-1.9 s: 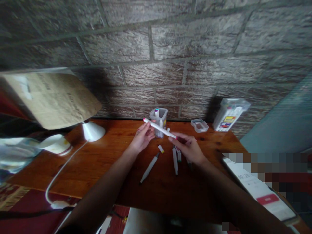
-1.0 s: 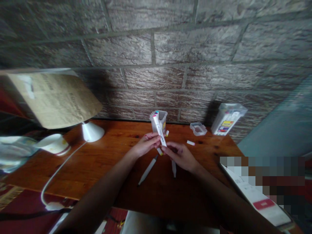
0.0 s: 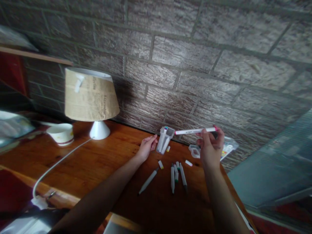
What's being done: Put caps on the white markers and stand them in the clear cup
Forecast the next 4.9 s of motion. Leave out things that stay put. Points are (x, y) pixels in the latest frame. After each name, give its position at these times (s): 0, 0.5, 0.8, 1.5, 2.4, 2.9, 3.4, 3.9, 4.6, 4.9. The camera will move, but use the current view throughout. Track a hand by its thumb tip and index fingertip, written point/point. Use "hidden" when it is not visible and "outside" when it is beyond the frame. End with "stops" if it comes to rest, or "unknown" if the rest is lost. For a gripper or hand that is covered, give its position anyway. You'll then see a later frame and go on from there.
white marker with magenta ends: (195, 131) (173, 132) (168, 139) (171, 143) stops
white marker: (148, 181) (148, 181) (148, 181) (148, 181) (151, 184) (171, 159) (172, 158) (172, 159) (171, 154) (170, 153)
left hand: (158, 135)/(156, 143) (157, 136)/(156, 143) (156, 135)/(154, 142) (156, 135)/(154, 143) (156, 136)/(154, 143) (162, 140)/(158, 148) (171, 158)/(169, 161) (169, 166)/(169, 159) (170, 161)/(169, 158) (169, 158)/(169, 156)
right hand: (202, 131)/(211, 126) (175, 125)/(176, 122) (167, 130)/(166, 129) (172, 131)/(169, 131) (156, 188)/(147, 182) (169, 157)/(167, 156) unknown

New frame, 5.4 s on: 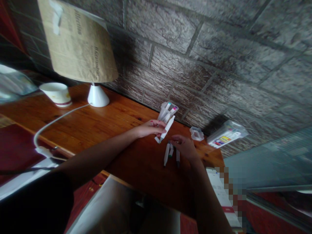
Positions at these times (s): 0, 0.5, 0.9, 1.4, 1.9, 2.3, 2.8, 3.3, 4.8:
white cap with pink end: (172, 146) hidden hidden hidden (174, 144) (174, 141) (192, 132) hidden (170, 142)
white cap with pink end: (187, 143) (187, 143) (187, 143) (187, 143) (187, 143) (187, 143) (187, 143) hidden (176, 135)
right hand: (171, 140)/(171, 139) (170, 142)/(168, 140) (168, 142)/(167, 141) (170, 144)/(166, 142) (169, 144)/(166, 142) (171, 143)/(168, 140) (194, 128)/(195, 129) (174, 134)/(175, 133) (176, 134)/(176, 132)

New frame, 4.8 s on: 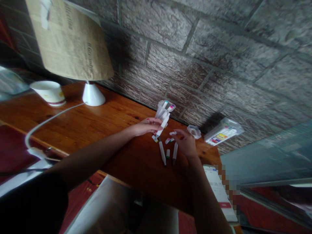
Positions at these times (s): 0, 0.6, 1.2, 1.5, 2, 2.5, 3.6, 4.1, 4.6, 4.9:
white marker: (163, 125) (162, 128) (163, 128) (163, 127) (163, 127) (163, 127) (163, 126) (163, 125) (163, 127) (164, 132)
white marker: (175, 152) (175, 152) (175, 152) (175, 152) (175, 152) (175, 152) (174, 151) (168, 150) (169, 143) (170, 135)
white cap with pink end: (173, 133) (175, 131) (175, 130) (177, 129) (177, 127) (175, 130) (168, 136) (168, 136) hidden hidden
left hand: (162, 130)/(163, 126) (162, 134)/(162, 130) (161, 134)/(162, 131) (162, 134)/(163, 130) (162, 134)/(164, 130) (162, 133)/(164, 130) (162, 132)/(163, 129) (162, 132)/(164, 129) (163, 133)/(164, 131) (162, 139)/(166, 135)
right hand: (174, 133)/(173, 131) (179, 129)/(175, 128) (176, 132)/(179, 132) (178, 131)/(180, 131) (176, 130)/(176, 125) (172, 131)/(173, 128) (173, 145)/(177, 149) (171, 142)/(177, 151) unknown

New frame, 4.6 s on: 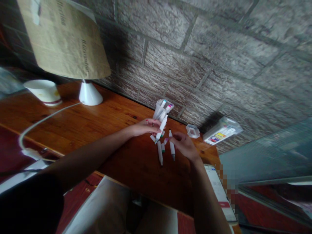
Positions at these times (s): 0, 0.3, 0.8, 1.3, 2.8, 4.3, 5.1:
white marker: (162, 127) (163, 132) (163, 132) (162, 133) (161, 123) (161, 139) (160, 126)
white marker: (167, 143) (168, 136) (168, 136) (168, 137) (176, 146) hidden hidden
left hand: (161, 133)/(163, 130) (160, 139)/(164, 135) (159, 140)/(164, 136) (159, 140)/(164, 135) (160, 129)/(161, 125) (161, 142)/(164, 139) (162, 128)/(164, 125)

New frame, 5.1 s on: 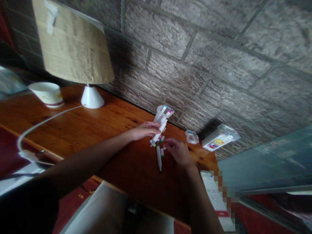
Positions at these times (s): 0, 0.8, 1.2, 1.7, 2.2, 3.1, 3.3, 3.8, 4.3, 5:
white marker: (160, 131) (159, 143) (158, 143) (159, 140) (161, 141) (182, 144) (181, 145) (178, 145) (179, 149) (178, 151)
white cap with pink end: (165, 146) (174, 137) (172, 139) (175, 137) (174, 135) (193, 134) (191, 134) (184, 131) (188, 137) (188, 139)
left hand: (161, 133)/(163, 130) (161, 146)/(163, 143) (161, 146)/(164, 142) (161, 145)/(163, 140) (162, 145)/(164, 143) (165, 132)/(162, 135) (165, 133)/(162, 136) stops
right hand: (165, 144)/(163, 142) (178, 132)/(176, 136) (174, 134)/(173, 138) (169, 139)/(167, 136) (168, 139)/(167, 137) (199, 131)/(190, 143) (195, 130)/(189, 144) (184, 132)/(182, 131) (191, 130)/(186, 144) (189, 133)/(185, 142)

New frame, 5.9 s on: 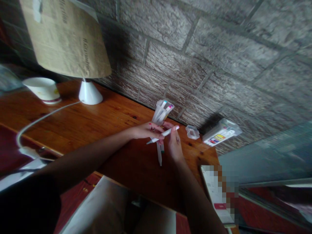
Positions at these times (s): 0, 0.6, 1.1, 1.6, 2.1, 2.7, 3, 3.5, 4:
white marker: (162, 136) (155, 116) (156, 117) (158, 119) (162, 126) (191, 123) (179, 126) (163, 127) (164, 128)
white cap with pink end: (175, 128) (154, 102) (154, 104) (157, 106) (159, 115) (193, 111) (179, 115) (159, 121) (160, 121)
white cap with pink end: (157, 136) (157, 137) (160, 133) (161, 135) (166, 138) (190, 135) (181, 138) (175, 137) (170, 136)
left hand: (163, 137)/(165, 137) (158, 118)/(157, 115) (158, 119)/(159, 115) (160, 122)/(162, 120) (163, 132)/(165, 131) (162, 121)/(160, 124) (162, 121)/(159, 124) (160, 117)/(159, 125) (160, 119)/(160, 121)

